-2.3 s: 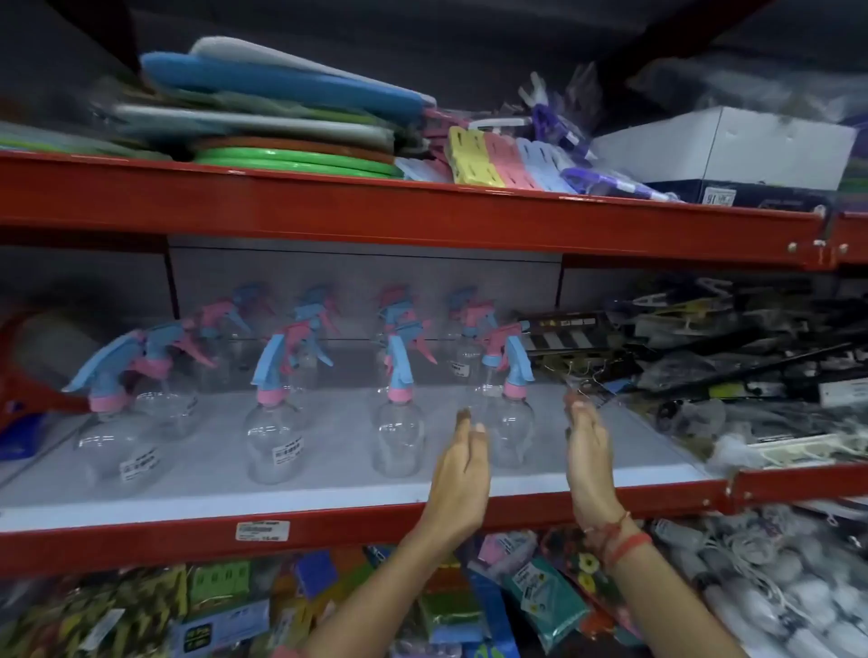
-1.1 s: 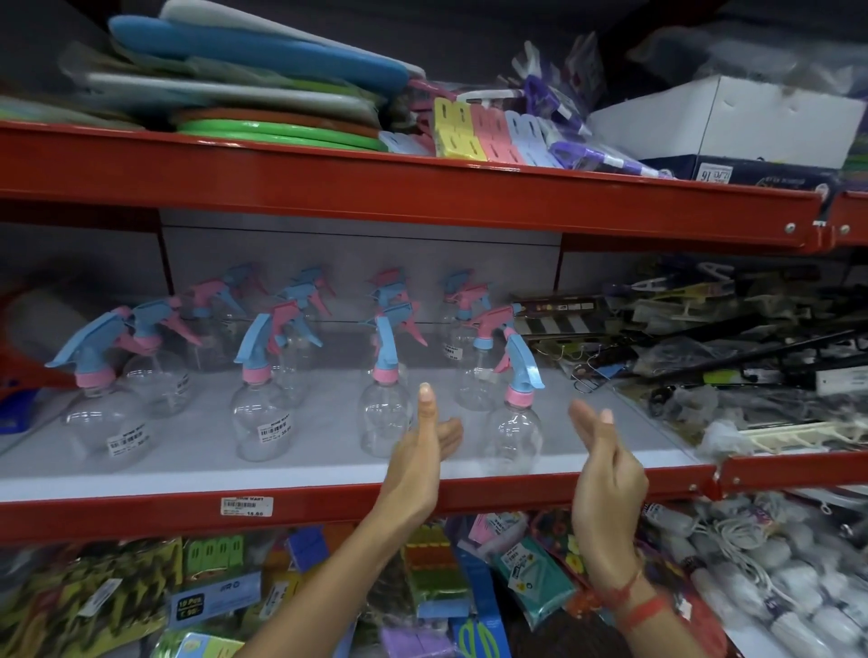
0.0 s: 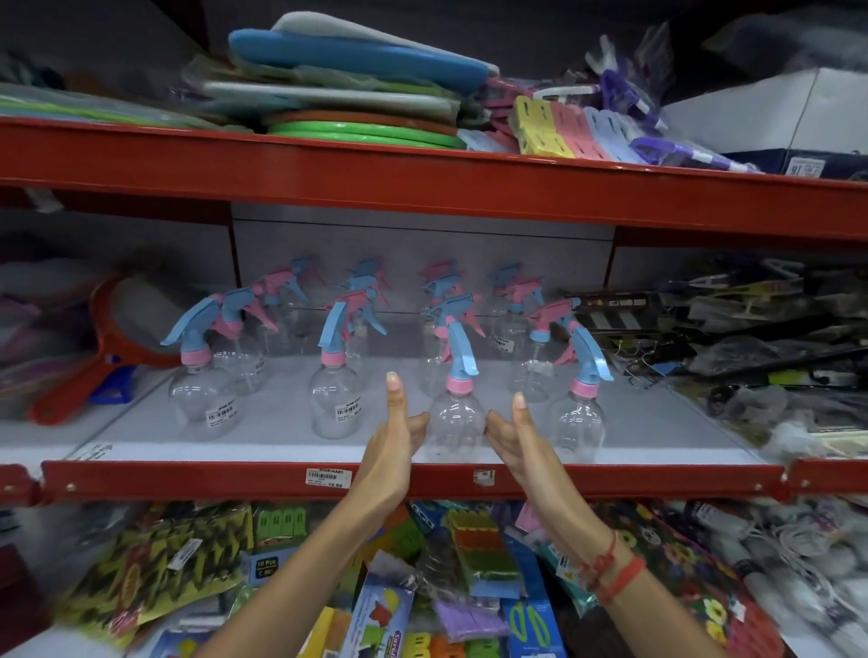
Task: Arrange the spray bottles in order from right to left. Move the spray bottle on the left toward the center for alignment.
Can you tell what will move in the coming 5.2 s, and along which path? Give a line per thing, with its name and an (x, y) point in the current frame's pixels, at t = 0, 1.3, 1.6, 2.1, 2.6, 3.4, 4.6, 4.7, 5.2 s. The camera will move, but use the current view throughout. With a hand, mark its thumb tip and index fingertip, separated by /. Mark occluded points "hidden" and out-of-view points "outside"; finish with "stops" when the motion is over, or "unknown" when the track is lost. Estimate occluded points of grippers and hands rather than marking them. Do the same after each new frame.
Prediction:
clear spray bottle with blue head: (335, 387) (337, 388) (324, 407) stops
clear spray bottle with blue head: (202, 388) (202, 388) (202, 388) (202, 388) (202, 388) (192, 398) (193, 407) stops
left hand: (393, 379)/(431, 407) (250, 356)/(307, 372) (219, 382)/(292, 394) (214, 396)/(286, 409) (67, 398)/(170, 390) (20, 369)/(149, 401) (40, 356)/(157, 394) (25, 355)/(151, 392) (50, 368)/(157, 407)
right hand: (515, 400)/(485, 409) (354, 373)/(350, 389) (343, 393)/(349, 410) (335, 401)/(343, 414) (248, 408)/(267, 408) (194, 381)/(219, 409) (128, 429)/(176, 418) (154, 422)/(196, 417) (190, 402)/(213, 406)

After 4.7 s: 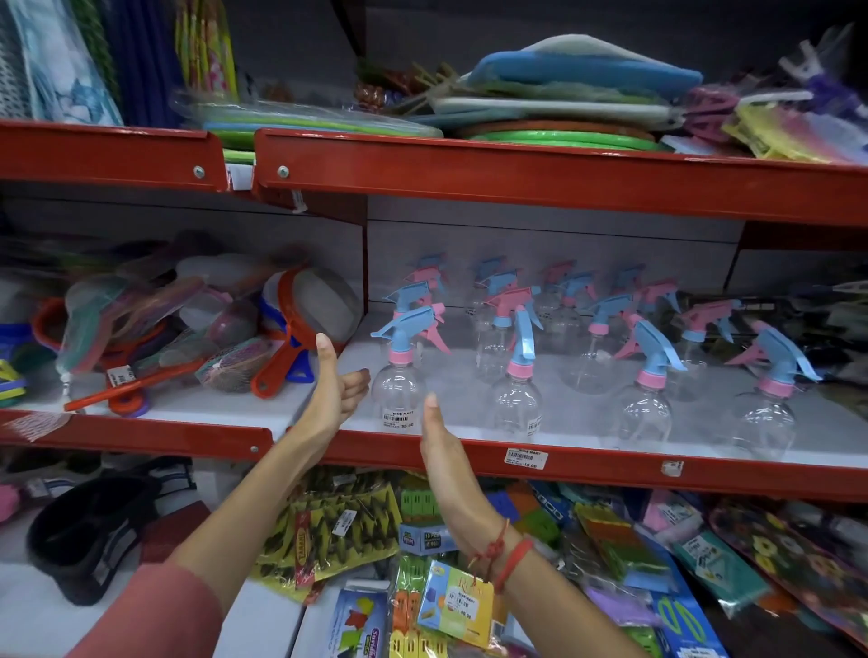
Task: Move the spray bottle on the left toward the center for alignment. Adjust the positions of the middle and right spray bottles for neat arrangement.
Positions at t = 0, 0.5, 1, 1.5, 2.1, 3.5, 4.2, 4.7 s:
left hand: (320, 334)/(363, 372) (320, 347)/(367, 386) (333, 376)/(386, 387) (465, 373)/(473, 395) (499, 351)/(497, 378) (500, 357)/(493, 376) (474, 381)/(494, 382) (640, 391)/(649, 426)
right hand: (425, 395)/(417, 395) (445, 380)/(427, 387) (503, 421)/(479, 424) (567, 401)/(556, 391) (582, 396)/(555, 405) (572, 389)/(545, 400) (612, 404)/(578, 409) (713, 405)/(676, 408)

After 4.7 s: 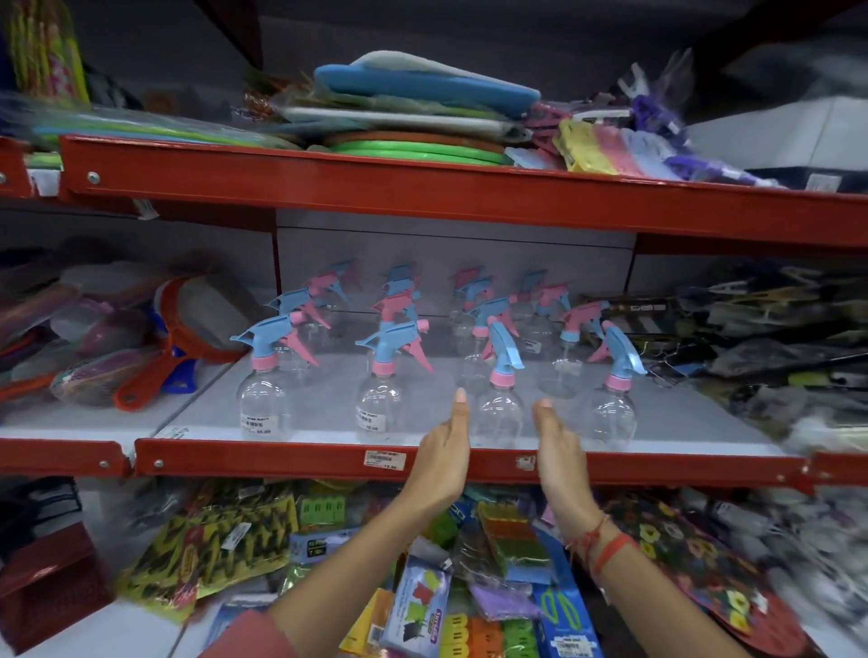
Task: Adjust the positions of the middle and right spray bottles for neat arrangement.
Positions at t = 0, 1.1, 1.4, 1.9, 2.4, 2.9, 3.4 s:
left hand: (462, 390)/(482, 422) (473, 364)/(476, 386) (468, 370)/(470, 391) (470, 381)/(487, 412) (598, 385)/(609, 430) (585, 372)/(596, 396) (598, 379)/(600, 415)
right hand: (545, 400)/(527, 405) (551, 390)/(523, 400) (540, 384)/(523, 413) (560, 402)/(534, 411) (667, 408)/(642, 412) (678, 402)/(644, 412) (662, 398)/(625, 427)

